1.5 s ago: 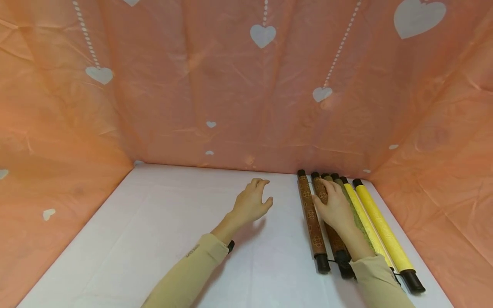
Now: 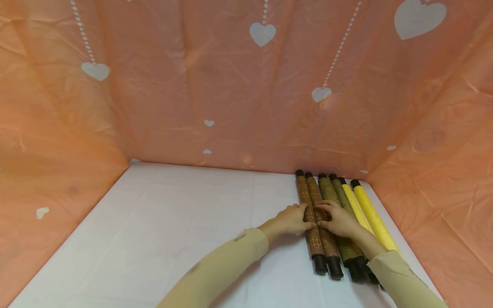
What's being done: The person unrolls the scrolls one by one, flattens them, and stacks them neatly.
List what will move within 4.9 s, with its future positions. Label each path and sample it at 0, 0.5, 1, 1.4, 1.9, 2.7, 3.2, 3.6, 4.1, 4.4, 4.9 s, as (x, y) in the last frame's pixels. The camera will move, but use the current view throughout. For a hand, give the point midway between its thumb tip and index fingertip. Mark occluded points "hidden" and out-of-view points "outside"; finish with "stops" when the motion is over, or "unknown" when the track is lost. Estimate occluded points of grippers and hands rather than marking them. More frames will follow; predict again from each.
brown patterned scroll: (317, 222) (317, 223) (312, 221) (300, 220) (274, 223) (240, 238) stops
left hand: (309, 214) (309, 215) (304, 215) (292, 214) (267, 216) (234, 228) (230, 236) (229, 235) (230, 239) (228, 240) (223, 238)
right hand: (314, 215) (315, 214) (310, 214) (300, 214) (276, 216) (241, 229) (237, 235) (239, 236) (242, 236) (244, 239) (253, 239)

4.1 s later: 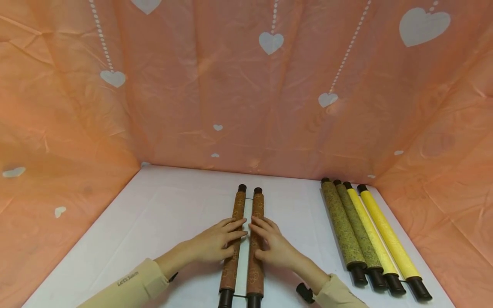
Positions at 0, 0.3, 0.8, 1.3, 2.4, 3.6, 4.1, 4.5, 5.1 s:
left hand: (238, 240) (235, 241) (231, 239) (227, 241) (215, 241) (203, 237) (200, 240) (195, 238) (186, 236)
right hand: (250, 238) (252, 241) (260, 241) (260, 241) (272, 245) (286, 245) (288, 248) (296, 246) (301, 246)

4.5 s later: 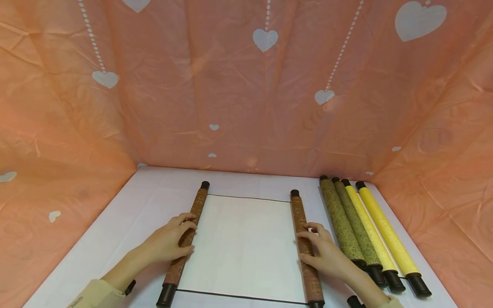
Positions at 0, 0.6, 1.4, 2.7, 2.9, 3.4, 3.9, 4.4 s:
brown patterned scroll: (246, 243) (245, 243) (246, 243) (240, 242) (240, 242) (237, 242) (236, 242) (235, 230)
left hand: (192, 239) (183, 237) (177, 237) (161, 234) (159, 234) (155, 235) (153, 234) (154, 219)
right hand: (294, 246) (300, 245) (306, 246) (307, 246) (309, 248) (312, 246) (315, 241) (314, 226)

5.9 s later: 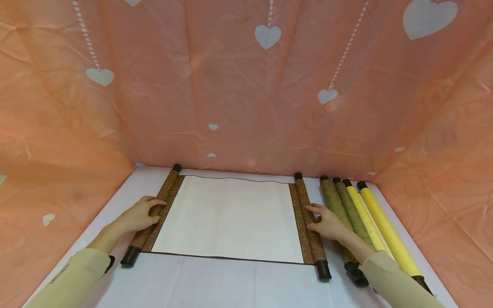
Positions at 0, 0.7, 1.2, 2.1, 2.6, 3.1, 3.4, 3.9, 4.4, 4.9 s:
green patterned scroll: (347, 222) (347, 222) (347, 222) (347, 222) (350, 228) (348, 228) (348, 228) (347, 225) (348, 217) (325, 209)
left hand: (159, 212) (168, 206) (220, 185) (321, 213) (336, 220) (340, 221) (341, 220) (341, 217) (342, 208) (319, 199)
right hand: (304, 217) (308, 217) (333, 206) (354, 227) (351, 226) (346, 226) (347, 226) (348, 226) (349, 216) (326, 212)

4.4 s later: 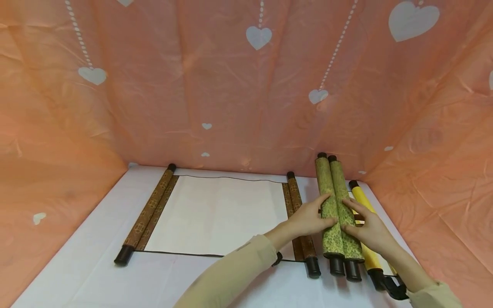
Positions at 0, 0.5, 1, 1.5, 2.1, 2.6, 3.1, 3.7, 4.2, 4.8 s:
green patterned scroll: (337, 214) (315, 206) (270, 209) (238, 215) (240, 216) (242, 218) (241, 216) (243, 213) (244, 212) (246, 209)
left hand: (332, 205) (310, 197) (264, 196) (234, 192) (231, 194) (235, 197) (230, 195) (224, 195) (224, 194) (215, 192)
right hand: (340, 214) (317, 209) (273, 215) (241, 222) (250, 218) (250, 215) (254, 213) (264, 208) (263, 205) (277, 200)

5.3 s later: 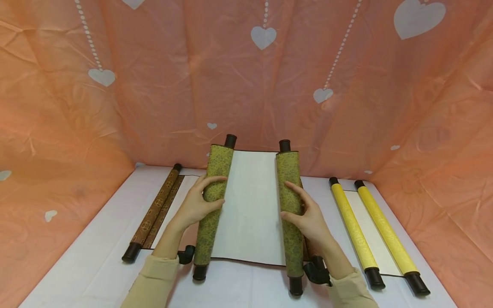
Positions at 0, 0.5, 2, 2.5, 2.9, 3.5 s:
left hand: (223, 190) (218, 188) (199, 190) (198, 192) (197, 192) (187, 189)
right hand: (280, 198) (285, 196) (295, 197) (294, 200) (294, 200) (304, 200)

